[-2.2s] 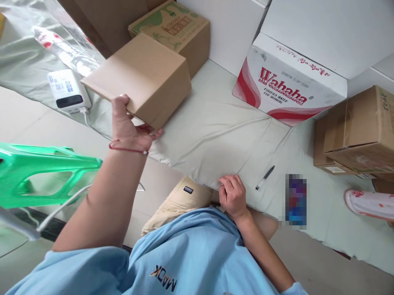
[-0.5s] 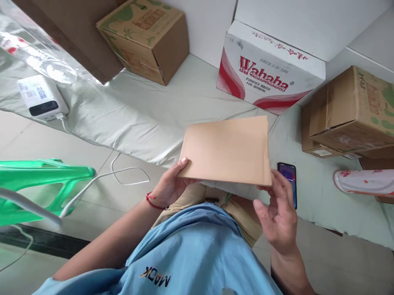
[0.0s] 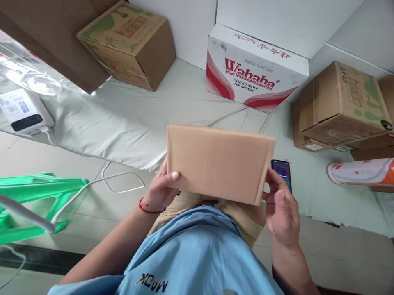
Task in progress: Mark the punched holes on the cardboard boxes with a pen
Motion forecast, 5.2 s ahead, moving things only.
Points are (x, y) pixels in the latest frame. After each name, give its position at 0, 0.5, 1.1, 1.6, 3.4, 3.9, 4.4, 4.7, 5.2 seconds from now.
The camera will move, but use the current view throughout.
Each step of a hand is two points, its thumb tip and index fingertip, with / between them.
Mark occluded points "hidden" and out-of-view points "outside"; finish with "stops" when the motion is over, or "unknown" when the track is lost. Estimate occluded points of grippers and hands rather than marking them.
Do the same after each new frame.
plain brown cardboard box: (219, 164) (260, 161) (236, 157) (204, 164) (224, 196) (233, 177) (229, 177) (227, 176) (217, 173)
black and clear pen: hidden hidden hidden hidden hidden hidden hidden (371, 156) (284, 134)
left hand: (180, 170)/(185, 153) (209, 190)/(210, 158) (173, 190)/(182, 155) (171, 172)/(168, 154) (181, 235)/(188, 216) (245, 222)/(250, 215) (255, 228)/(267, 195) (254, 218)/(266, 185) (259, 212)/(265, 183)
right hand: (278, 191)/(267, 171) (332, 187)/(301, 164) (276, 189)/(279, 170) (243, 211)/(250, 171) (258, 204)/(238, 209) (260, 171)/(255, 168) unknown

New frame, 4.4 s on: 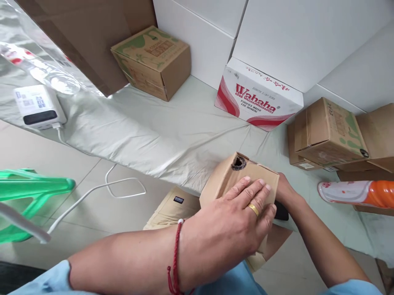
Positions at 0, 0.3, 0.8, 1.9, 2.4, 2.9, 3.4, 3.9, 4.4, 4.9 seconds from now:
plain brown cardboard box: (239, 187) (237, 186) (228, 182) (224, 182) stops
black and clear pen: hidden (355, 177) (290, 153) (280, 164) (279, 163) (291, 162) (287, 161) (290, 157) stops
left hand: (263, 236)/(273, 205) (263, 226)/(272, 196) (267, 220)/(272, 194) (267, 217)/(265, 210) (267, 218)/(266, 212) (268, 219)/(267, 211) (269, 221)/(267, 211) (270, 225)/(269, 209) (269, 221)/(269, 209) (268, 220)/(270, 209)

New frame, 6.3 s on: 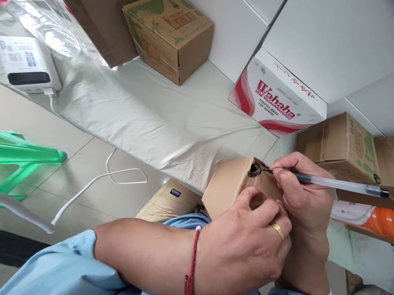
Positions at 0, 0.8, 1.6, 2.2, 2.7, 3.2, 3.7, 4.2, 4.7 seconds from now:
plain brown cardboard box: (235, 188) (235, 189) (235, 188) (245, 189) (254, 197) (258, 201) (266, 200) (273, 193) (251, 175)
black and clear pen: (325, 181) (320, 181) (323, 181) (369, 209) hidden hidden hidden hidden hidden
left hand: (282, 243)/(282, 230) (281, 242)/(283, 228) (281, 244)/(282, 230) (279, 243)/(280, 228) (282, 260)/(280, 249) (228, 226)/(243, 212) (244, 234)/(255, 217) (252, 218)/(268, 213) (253, 221)/(267, 212)
right hand: (277, 168)/(272, 176) (273, 167)/(270, 172) (275, 168)/(272, 173) (341, 172)/(335, 170) unknown

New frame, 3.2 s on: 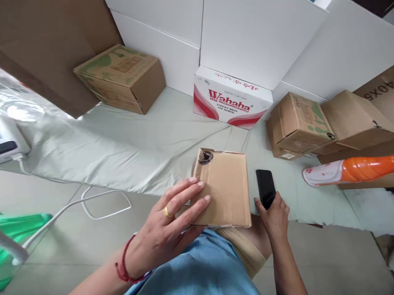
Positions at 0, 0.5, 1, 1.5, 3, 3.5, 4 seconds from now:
plain brown cardboard box: (222, 187) (234, 187) (240, 179) (220, 169) (216, 168) (204, 166) (177, 161)
black smartphone: (266, 188) (266, 186) (271, 181) (206, 172) (223, 178) (276, 184) (269, 187)
left hand: (199, 218)/(207, 200) (215, 219)/(222, 202) (224, 205)/(233, 195) (224, 207)/(230, 194) (226, 208)/(232, 194) (186, 198)/(179, 179) (144, 168)/(140, 157)
right hand: (258, 198)/(277, 192) (260, 197)/(277, 195) (271, 207)/(293, 184) (230, 199)/(262, 173) (224, 200)/(258, 171) (268, 189)/(286, 184) (261, 193)/(279, 188)

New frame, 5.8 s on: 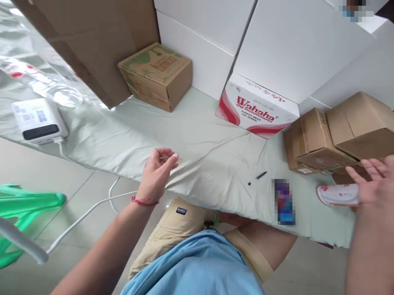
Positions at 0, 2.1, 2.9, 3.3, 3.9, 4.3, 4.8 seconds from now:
green-printed coconut cardboard box: (156, 75) (180, 101) (196, 137) (217, 133) (213, 159) (225, 165) (249, 174)
left hand: (182, 153)/(172, 152) (186, 114)/(169, 83) (149, 161)/(163, 162) (204, 185)/(196, 159) (170, 177)/(173, 169) (181, 178)/(192, 179) (210, 193)/(204, 177)
right hand: (377, 151)/(367, 146) (220, 175)/(216, 175) (250, 150)/(245, 147) (254, 145)/(246, 144) (251, 176)/(246, 164) (252, 220)/(273, 202) (303, 209)/(291, 184)

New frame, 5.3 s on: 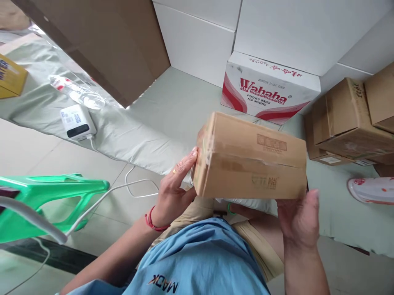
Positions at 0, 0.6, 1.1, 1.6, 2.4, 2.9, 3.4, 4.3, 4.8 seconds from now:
black and clear pen: (272, 166) (272, 166) (272, 166) (272, 166) (272, 166) (272, 166) (272, 166) (307, 198) (282, 192)
green-printed coconut cardboard box: (249, 158) (246, 161) (198, 148) (220, 158) (254, 160) (199, 161) (206, 157) (202, 147) (203, 146)
left hand: (205, 183)/(201, 155) (192, 183)/(198, 162) (154, 151)/(160, 157) (182, 169)/(177, 164) (193, 212)/(199, 187) unknown
right hand: (316, 185)/(286, 165) (289, 185)/(282, 174) (236, 225)/(253, 186) (290, 198)/(281, 172) (320, 210)/(294, 205) (236, 234)/(232, 210) (267, 186)/(260, 182) (296, 192)/(293, 189) (260, 184)/(256, 182)

